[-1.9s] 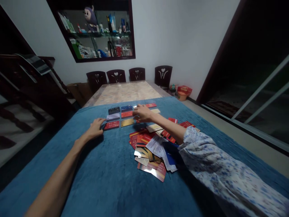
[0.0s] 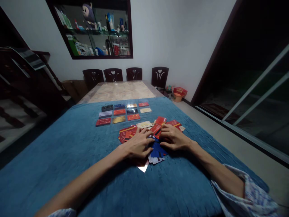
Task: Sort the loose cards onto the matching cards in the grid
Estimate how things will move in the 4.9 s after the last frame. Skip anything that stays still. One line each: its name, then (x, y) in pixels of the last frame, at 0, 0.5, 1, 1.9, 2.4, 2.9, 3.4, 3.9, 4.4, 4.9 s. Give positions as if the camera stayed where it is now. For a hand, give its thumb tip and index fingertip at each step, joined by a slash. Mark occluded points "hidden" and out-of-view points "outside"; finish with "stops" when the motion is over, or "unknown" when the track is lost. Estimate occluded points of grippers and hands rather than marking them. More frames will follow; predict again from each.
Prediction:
dark blue card: (157, 146) (154, 146) (154, 143) (152, 132) (156, 130) (154, 129) (153, 136) (151, 134) (151, 131) (149, 130)
left hand: (152, 150)/(156, 144) (149, 148)/(151, 145) (147, 145)/(147, 146) (142, 131)/(147, 131) (146, 132)/(149, 133) (138, 133)/(147, 130) (145, 134)/(150, 131) (141, 138)/(149, 131) (140, 136)/(147, 128) (139, 135)/(144, 125)
right hand: (160, 144)/(160, 143) (160, 153)/(155, 143) (159, 148)/(153, 141) (158, 134)/(159, 137) (157, 133)/(157, 133) (160, 130)/(158, 130) (157, 133)/(155, 133) (156, 135)/(152, 130) (157, 134)/(152, 127) (155, 134)/(152, 124)

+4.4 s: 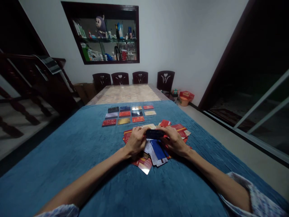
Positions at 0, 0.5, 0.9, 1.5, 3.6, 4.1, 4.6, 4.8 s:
dark blue card: (155, 134) (152, 132) (146, 132) (132, 123) (124, 108) stops
left hand: (144, 137)/(151, 130) (143, 137)/(148, 127) (140, 138)/(143, 128) (127, 130)/(130, 121) (120, 112)/(123, 110) (120, 113)/(123, 111) (119, 111)/(124, 106) (121, 110)/(124, 107)
right hand: (161, 137)/(156, 130) (159, 137)/(156, 126) (154, 136)/(150, 126) (140, 129)/(136, 120) (130, 111)/(128, 109) (131, 111)/(129, 110) (132, 111)/(129, 107) (132, 109)/(131, 107)

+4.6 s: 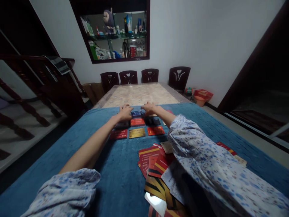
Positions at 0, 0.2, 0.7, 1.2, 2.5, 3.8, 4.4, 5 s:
bright red card: hidden hidden hidden (152, 152) (158, 155) (149, 154) (145, 150) (146, 149)
left hand: (130, 116)/(135, 110) (132, 115)/(135, 111) (138, 126)/(143, 124) (147, 141)/(151, 141) (160, 174)/(167, 169) (142, 161)/(145, 158) (134, 156)/(141, 148) (135, 156)/(144, 144)
right hand: (145, 116)/(141, 111) (146, 114)/(144, 111) (156, 122)/(155, 123) (167, 138)/(166, 139) (164, 152)/(163, 153) (161, 160)/(155, 158) (159, 151)/(152, 147) (157, 151)/(147, 144)

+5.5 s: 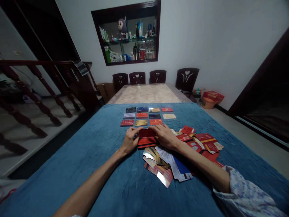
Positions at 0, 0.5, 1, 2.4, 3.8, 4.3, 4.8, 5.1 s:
bright red card: (147, 133) (147, 131) (147, 131) (143, 116) (142, 114) stops
left hand: (137, 135)/(143, 128) (138, 135)/(143, 126) (140, 136)/(144, 125) (137, 121)/(140, 117) (137, 118)/(139, 116) (137, 118)/(138, 115) (137, 116)/(140, 113) (141, 113)/(143, 113)
right hand: (155, 136)/(148, 128) (152, 135)/(150, 126) (156, 135)/(150, 126) (148, 122)/(149, 118) (148, 118)/(147, 116) (148, 117)/(148, 115) (148, 115)/(149, 111) (158, 111)/(158, 113)

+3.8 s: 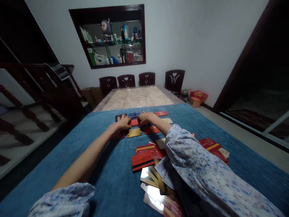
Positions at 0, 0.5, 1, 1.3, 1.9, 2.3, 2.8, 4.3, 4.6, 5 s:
dark red card with white text: hidden hidden hidden hidden (184, 148) (184, 148) (185, 148) (184, 142) (184, 141) (183, 139)
left hand: (130, 127)/(131, 124) (129, 127)/(130, 123) (129, 125)/(133, 121) (133, 121)/(136, 121) (157, 130)/(158, 133) (175, 143)/(176, 144) (186, 156)/(182, 154) (174, 142)/(183, 140) (174, 144)/(184, 139) (172, 141)/(179, 135)
right hand: (141, 126)/(141, 123) (142, 125)/(141, 122) (142, 122)/(142, 118) (152, 118)/(153, 119) (178, 129)/(178, 132) (191, 140)/(190, 142) (192, 152)/(186, 147) (194, 143)/(186, 137) (193, 143)/(185, 137) (194, 144)/(187, 135)

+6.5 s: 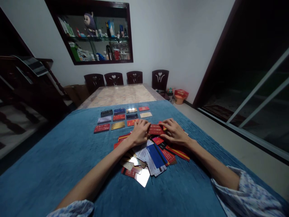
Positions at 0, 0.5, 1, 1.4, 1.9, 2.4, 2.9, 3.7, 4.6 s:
dark red card with white text: (155, 130) (149, 131) (136, 131) (122, 132) (109, 130) (102, 129) (102, 129) (101, 129) (104, 128)
left hand: (148, 134)/(152, 127) (143, 137)/(145, 130) (128, 138)/(132, 131) (114, 138)/(119, 130) (100, 137)/(106, 128) (94, 135)/(100, 128) (94, 135)/(101, 130) (96, 135)/(101, 129) (99, 127)/(103, 124)
right hand: (160, 135)/(157, 126) (154, 136)/(152, 129) (142, 137)/(140, 128) (128, 137)/(127, 128) (113, 135)/(114, 127) (108, 133)/(108, 126) (108, 133)/(109, 128) (108, 134)/(109, 128) (126, 121)/(125, 122)

